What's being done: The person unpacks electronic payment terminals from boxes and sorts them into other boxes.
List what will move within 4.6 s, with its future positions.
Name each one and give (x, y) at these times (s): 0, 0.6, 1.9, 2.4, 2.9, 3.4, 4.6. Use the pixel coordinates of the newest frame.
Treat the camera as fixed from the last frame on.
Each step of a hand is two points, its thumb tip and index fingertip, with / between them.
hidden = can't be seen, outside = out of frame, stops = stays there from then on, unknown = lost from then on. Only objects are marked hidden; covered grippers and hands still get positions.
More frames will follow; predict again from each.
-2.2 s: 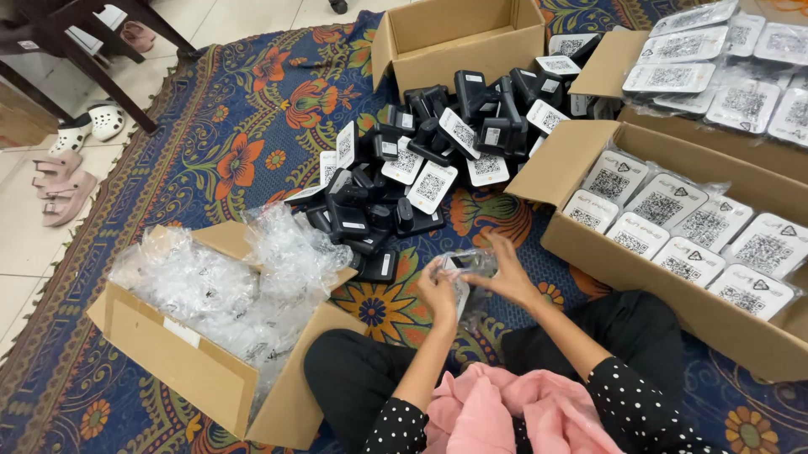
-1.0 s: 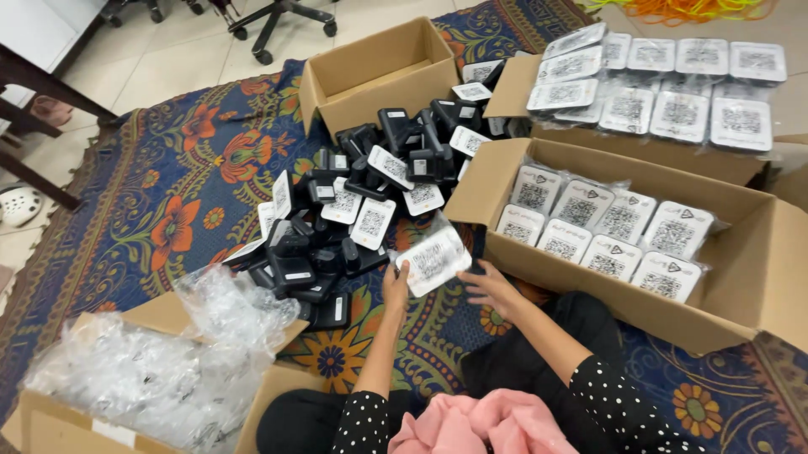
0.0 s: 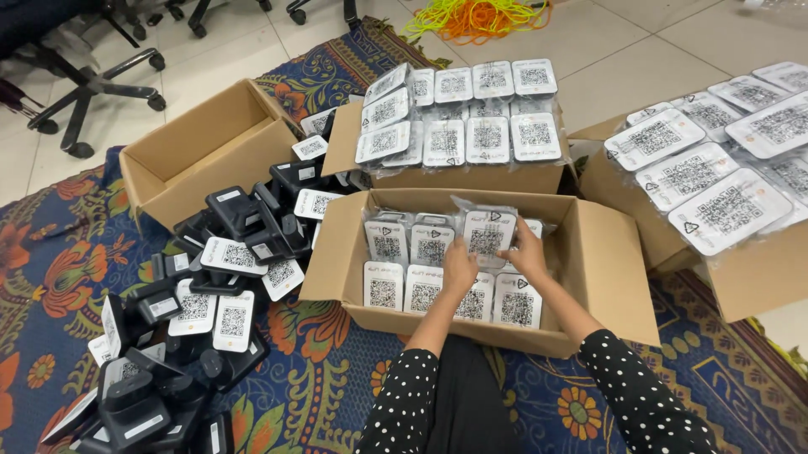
bagged QR payment terminal: (487, 236) (474, 241) hidden hidden (470, 244) stops
clear plastic bag: hidden hidden outside outside (191, 384) (233, 370) (251, 344)
left hand: (472, 254)/(465, 242) (467, 269)/(455, 239) outside outside (129, 417)/(102, 417) (148, 390)/(165, 361) (193, 404)/(188, 374)
right hand: (496, 254)/(511, 214) (489, 256)/(504, 234) outside (162, 422)/(152, 414) (256, 340)/(251, 343) (273, 320)/(269, 316) (285, 311)/(283, 305)

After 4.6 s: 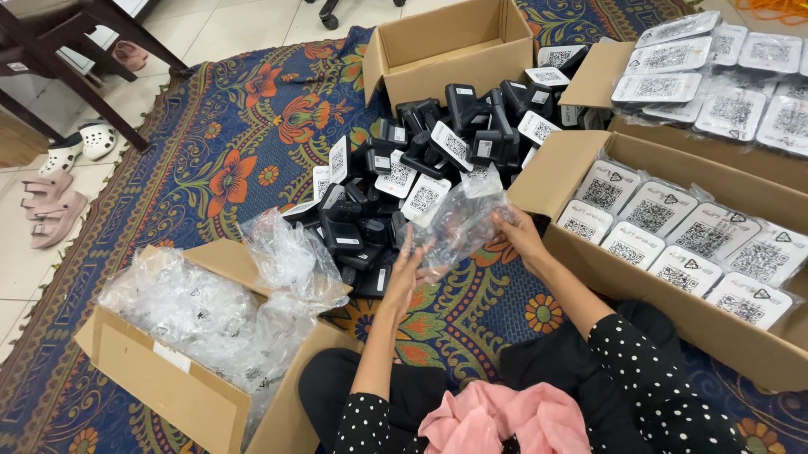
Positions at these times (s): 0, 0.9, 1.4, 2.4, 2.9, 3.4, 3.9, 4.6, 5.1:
black and white QR payment terminal: hidden hidden hidden (445, 241) (459, 281) (487, 291) (520, 282) (505, 287) (469, 258)
clear plastic bag: (462, 224) (451, 242) (365, 248) (384, 250) (415, 272) (414, 271) (455, 274) (469, 253) (470, 261)
left hand: (417, 244)/(408, 223) (426, 286)/(434, 270) (337, 276)/(325, 272) (357, 268)/(353, 249) (391, 290)/(397, 270) (404, 296)/(410, 275) (436, 265)/(455, 246) (473, 266)/(499, 245) (506, 315)/(519, 278)
right hand: (496, 212)/(490, 207) (489, 209)/(481, 206) (415, 254)/(413, 229) (422, 255)/(417, 239) (463, 307)/(459, 266) (502, 296)/(495, 292) (538, 304)/(522, 290) (521, 299)/(514, 289) (478, 261)/(476, 259)

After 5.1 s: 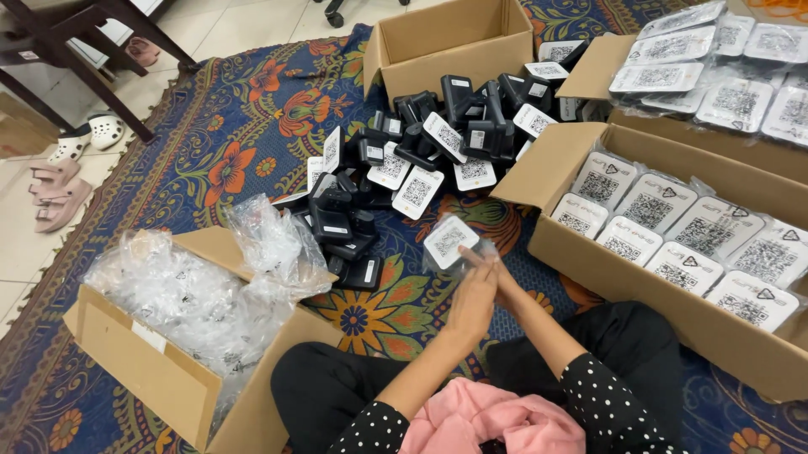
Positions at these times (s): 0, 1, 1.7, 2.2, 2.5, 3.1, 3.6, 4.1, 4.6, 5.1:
black and white QR payment terminal: (452, 243) (452, 304) (536, 204) (782, 267) (796, 272) (747, 268) (766, 274) (733, 275) hidden hidden
clear plastic bag: (452, 246) (457, 305) (534, 202) (784, 265) (799, 270) (749, 266) (768, 272) (735, 272) hidden hidden
left hand: (483, 298)/(496, 261) (449, 307)/(454, 279) (510, 215)/(508, 211) (722, 267)/(715, 258) (746, 267)/(751, 252) (708, 285)/(717, 271) (699, 296)/(744, 273) (638, 268)/(671, 244) (373, 251)/(365, 228) (359, 275)/(355, 264)
right hand: (461, 248)/(461, 246) (463, 279)/(461, 271) (565, 231)/(592, 198) (807, 284)/outside outside (773, 274)/outside (791, 268)/(791, 237) (764, 264)/(783, 242) (467, 244)/(461, 213) (311, 275)/(304, 260)

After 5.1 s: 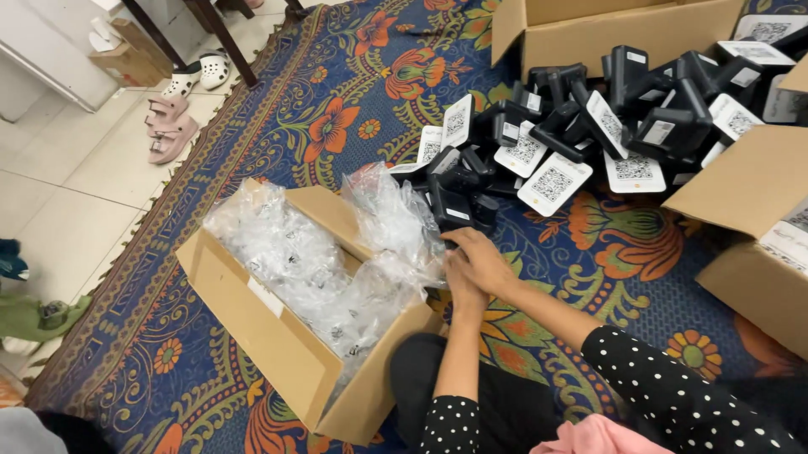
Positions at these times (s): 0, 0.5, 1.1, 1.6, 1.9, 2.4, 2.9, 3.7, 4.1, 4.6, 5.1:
clear plastic bag: (401, 227) (418, 187) (540, 252) (555, 270) (559, 255) (556, 262) (575, 290) (561, 290) (551, 286) (539, 264) (539, 284)
left hand: (487, 261)/(482, 249) (470, 245)/(452, 233) (509, 264)/(512, 250) (525, 266)/(535, 257) (492, 243)/(504, 239) (497, 247)/(499, 248) (517, 273)/(511, 239) (524, 260)/(489, 236) (525, 266)/(520, 260) (522, 265)/(511, 247) (506, 262)/(508, 248)
right hand: (449, 254)/(443, 236) (467, 216)/(454, 203) (597, 268)/(595, 251) (572, 275)/(574, 268) (620, 236)/(594, 230) (625, 251)/(598, 234) (594, 258)/(551, 257) (623, 253)/(580, 248) (560, 242)/(534, 258) (448, 252)/(423, 229) (479, 209)/(474, 197)

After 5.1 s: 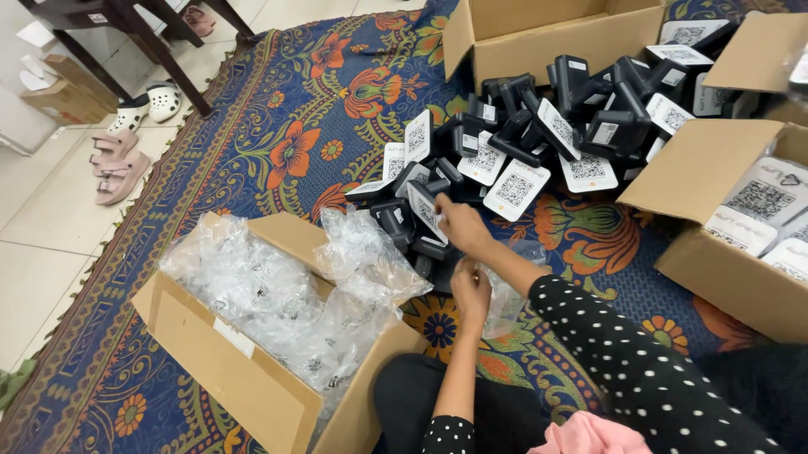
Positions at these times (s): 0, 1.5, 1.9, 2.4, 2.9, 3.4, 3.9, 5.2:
black and white QR payment terminal: (428, 212) (557, 270) (554, 271) (562, 322) (555, 314) (736, 227) (763, 252) (737, 241)
clear plastic bag: (509, 288) (542, 265) (545, 269) (564, 313) (556, 315) (729, 218) (759, 247) (737, 238)
left hand: (476, 269)/(476, 256) (607, 312)/(632, 266) (547, 265)/(545, 232) (547, 285)/(553, 253) (556, 298)/(541, 283) (672, 228)/(670, 214) (698, 248)/(698, 226) (456, 280)/(446, 263)
right hand: (445, 221)/(439, 210) (595, 274)/(586, 268) (552, 265)/(545, 246) (558, 278)/(551, 271) (581, 272)/(582, 272) (750, 250)/(759, 216) (784, 260)/(790, 229) (405, 294)/(400, 268)

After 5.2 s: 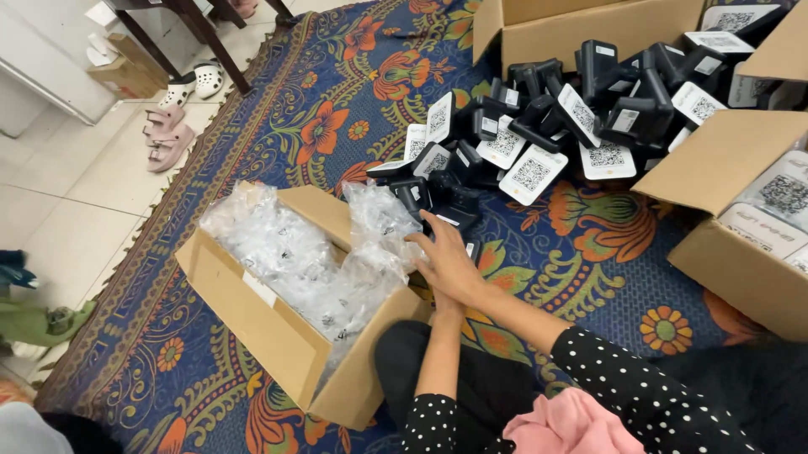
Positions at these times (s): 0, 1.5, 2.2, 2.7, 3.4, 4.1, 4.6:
black and white QR payment terminal: (454, 218) (454, 218) (487, 187) (605, 267) (635, 273) (628, 279) (604, 249)
clear plastic bag: (394, 242) (555, 277) (534, 263) (533, 266) (611, 233) (585, 227) (600, 249)
left hand: (466, 253)/(458, 236) (519, 286)/(529, 278) (505, 267)/(513, 264) (513, 260)/(506, 260) (616, 211)/(617, 200) (608, 269)/(627, 252) (628, 322)/(645, 303)
right hand: (415, 260)/(411, 234) (483, 228)/(483, 215) (482, 199)/(476, 188) (614, 305)/(611, 287) (662, 315)/(664, 282) (646, 318)/(650, 293) (622, 283)/(619, 269)

